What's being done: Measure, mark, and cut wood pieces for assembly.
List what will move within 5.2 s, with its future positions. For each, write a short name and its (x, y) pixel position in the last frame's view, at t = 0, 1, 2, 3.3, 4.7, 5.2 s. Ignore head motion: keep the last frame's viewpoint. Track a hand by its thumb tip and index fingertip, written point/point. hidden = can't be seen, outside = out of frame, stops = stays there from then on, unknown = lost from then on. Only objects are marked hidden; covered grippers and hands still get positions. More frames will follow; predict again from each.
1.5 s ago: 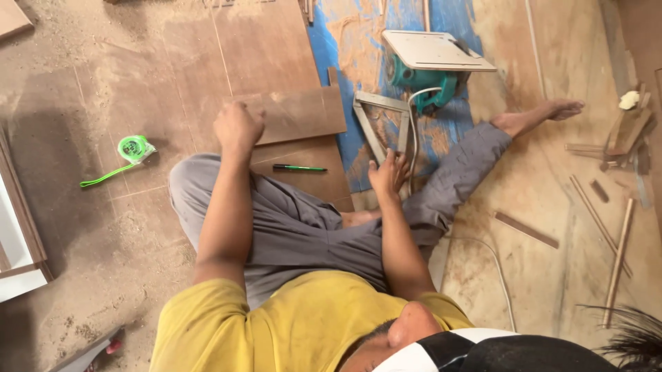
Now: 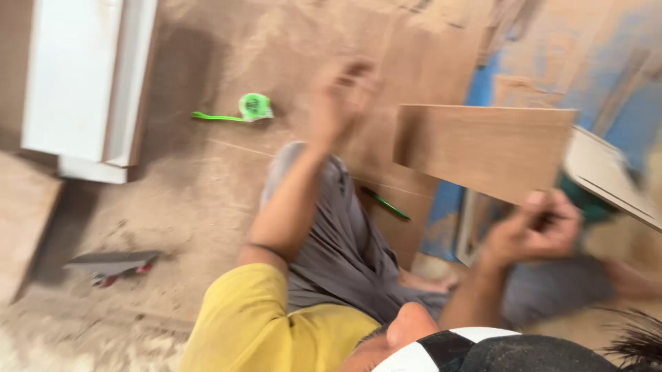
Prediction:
small brown plywood board: (484, 150) (435, 155) stops
green tape measure: (254, 106) (422, 239) (470, 256) (504, 226) (503, 220) (406, 220)
left hand: (378, 90)/(376, 72) (410, 226)/(412, 220) (360, 118)/(350, 116) (394, 86)/(387, 85) (393, 80)/(384, 80) (410, 185)/(408, 179)
right hand: (524, 186)/(527, 188) (405, 241)/(414, 222) (461, 246)/(469, 251) (485, 213)/(493, 217) (488, 207)/(497, 211) (398, 234)/(412, 218)

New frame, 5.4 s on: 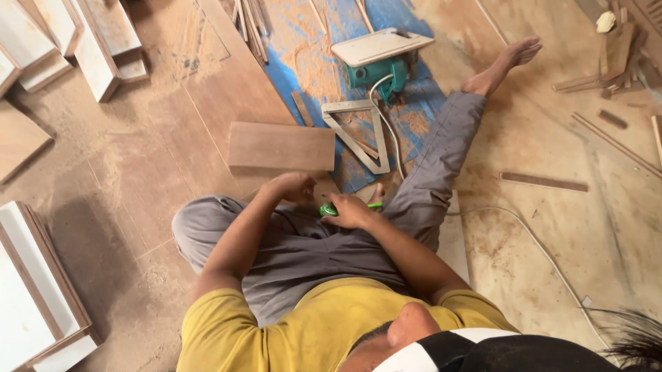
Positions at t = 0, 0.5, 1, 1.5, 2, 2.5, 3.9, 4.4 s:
small brown plywood board: (281, 147) (281, 147) (281, 147) (268, 173) (253, 197) (146, 231) hidden hidden
green tape measure: (329, 210) (327, 210) (322, 210) (322, 217) (278, 270) hidden hidden hidden
left hand: (309, 198)/(308, 196) (270, 140)/(237, 124) (229, 141)/(193, 146) (287, 176)/(264, 134) (271, 171)/(260, 149) outside outside outside
right hand: (325, 220)/(326, 192) (323, 223)/(321, 199) (317, 227)/(312, 201) (317, 218)/(313, 209) (312, 191)/(302, 177) (222, 155)/(211, 141) outside outside

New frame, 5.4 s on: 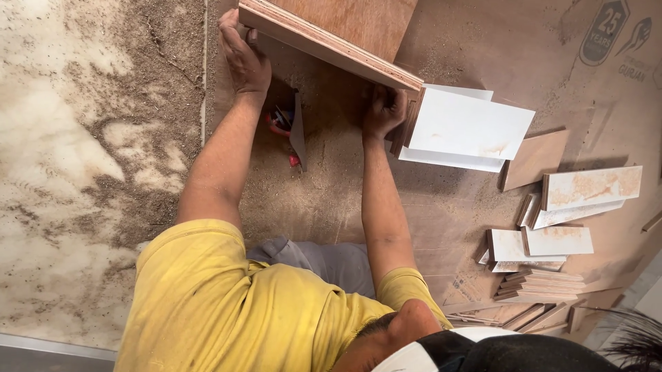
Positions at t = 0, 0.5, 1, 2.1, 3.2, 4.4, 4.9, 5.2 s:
left hand: (259, 24)/(240, 16) (259, 27)/(240, 15) (255, 29)/(239, 15) (246, 30)/(240, 21) (253, 34)/(233, 16) (268, 32)/(239, 22) (282, 35)/(249, 16) (279, 32)/(242, 2)
right hand: (384, 84)/(385, 83) (388, 85)/(387, 84) (386, 86)/(385, 85) (386, 84)/(385, 89) (382, 83)/(401, 82) (387, 83)/(389, 86) (388, 82)/(390, 80) (390, 79)/(395, 74)

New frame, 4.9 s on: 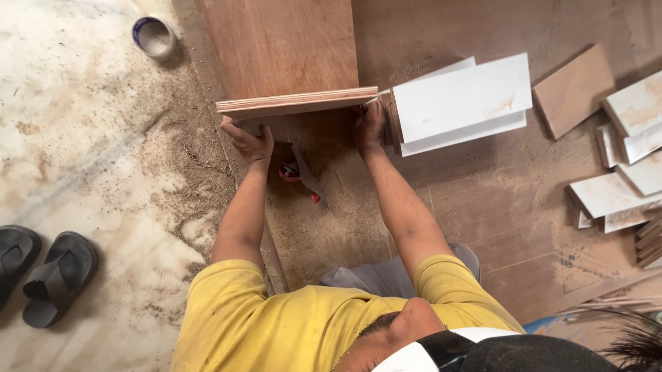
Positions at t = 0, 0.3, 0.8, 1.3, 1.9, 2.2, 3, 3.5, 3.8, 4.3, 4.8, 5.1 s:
small brown plywood board: hidden hidden hidden hidden hidden hidden (488, 239) (491, 239) (491, 239) (508, 252) (502, 191) (498, 190)
large plywood panels: (297, 103) (305, 99) (303, 98) (303, 94) (303, 94) (303, 88) outside outside stops
green pen: hidden hidden hidden hidden hidden hidden (471, 336) (471, 336) (472, 342) (486, 358) stops
left hand: (262, 117)/(235, 117) (261, 116)/(227, 111) (262, 119)/(230, 111) (261, 113)/(231, 109) (268, 114)/(232, 107) (269, 112)/(234, 103) (261, 97)/(233, 98) (471, 294)/(494, 260) (491, 244)/(498, 214) (479, 250)/(526, 242) (490, 242)/(495, 216) (489, 217)/(491, 211)
right hand: (363, 106)/(362, 104) (363, 104)/(361, 99) (361, 105)/(367, 104) (354, 109)/(357, 102) (356, 112)/(362, 96) (357, 96)/(367, 83) (531, 286)/(519, 286) (448, 325)/(455, 319) (445, 336)/(453, 341) (455, 348)/(460, 355) stops

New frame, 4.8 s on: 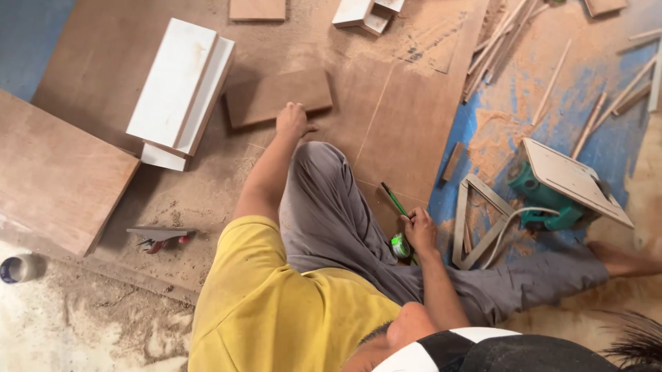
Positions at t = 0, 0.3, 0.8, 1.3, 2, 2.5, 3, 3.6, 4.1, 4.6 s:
small brown plywood board: (278, 97) (279, 100) (271, 99) (286, 113) (268, 107) stops
green pen: (395, 202) (400, 201) (403, 200) (403, 195) (420, 193) hidden hidden (435, 224) (457, 220) (459, 185)
board with one white laminated face: (172, 83) (172, 83) (172, 83) (172, 83) (172, 78) (218, 38) (360, 162) (349, 206) (370, 184) (382, 164)
left hand: (318, 130)/(297, 114) (296, 119)/(294, 114) (260, 110)/(273, 95) (261, 133)/(292, 122) (187, 134)/(119, 98) (202, 96)/(217, 98) (285, 182)/(303, 148) (297, 232)/(297, 173) (312, 163)/(309, 148) (357, 145)/(337, 132)
right hand: (402, 216)/(410, 216) (408, 217)/(414, 217) (408, 216)/(415, 216) (409, 213)/(416, 214) (417, 214)/(417, 209) unknown

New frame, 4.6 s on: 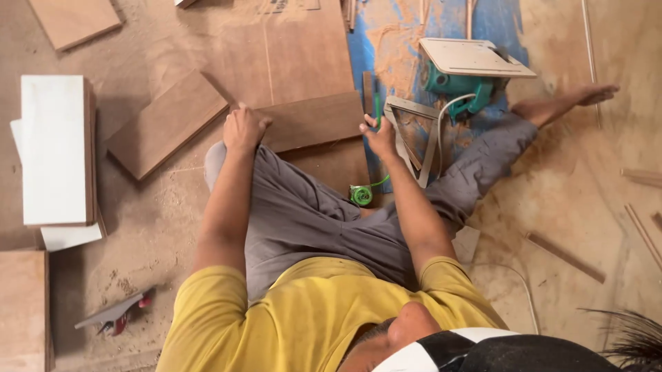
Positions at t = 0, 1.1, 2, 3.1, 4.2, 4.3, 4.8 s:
green pen: (376, 106) (327, 158) stops
board with one white laminated face: (305, 122) (302, 101) (297, 98) stops
metal triangle square: (417, 134) (417, 134) (417, 134) (408, 129) (368, 106) (360, 104) (350, 103)
left hand: (270, 116)/(245, 112) (292, 132)/(280, 96) (308, 121)/(306, 123) (315, 125)/(310, 123) (339, 115)/(343, 121) (335, 116)/(324, 121) (349, 88)/(356, 69)
right hand: (366, 121)/(379, 124) (376, 150)/(394, 137) (367, 146)/(385, 138) (363, 144)/(381, 136) (350, 134)/(349, 121) (335, 139)/(340, 118) (354, 128)/(370, 108)

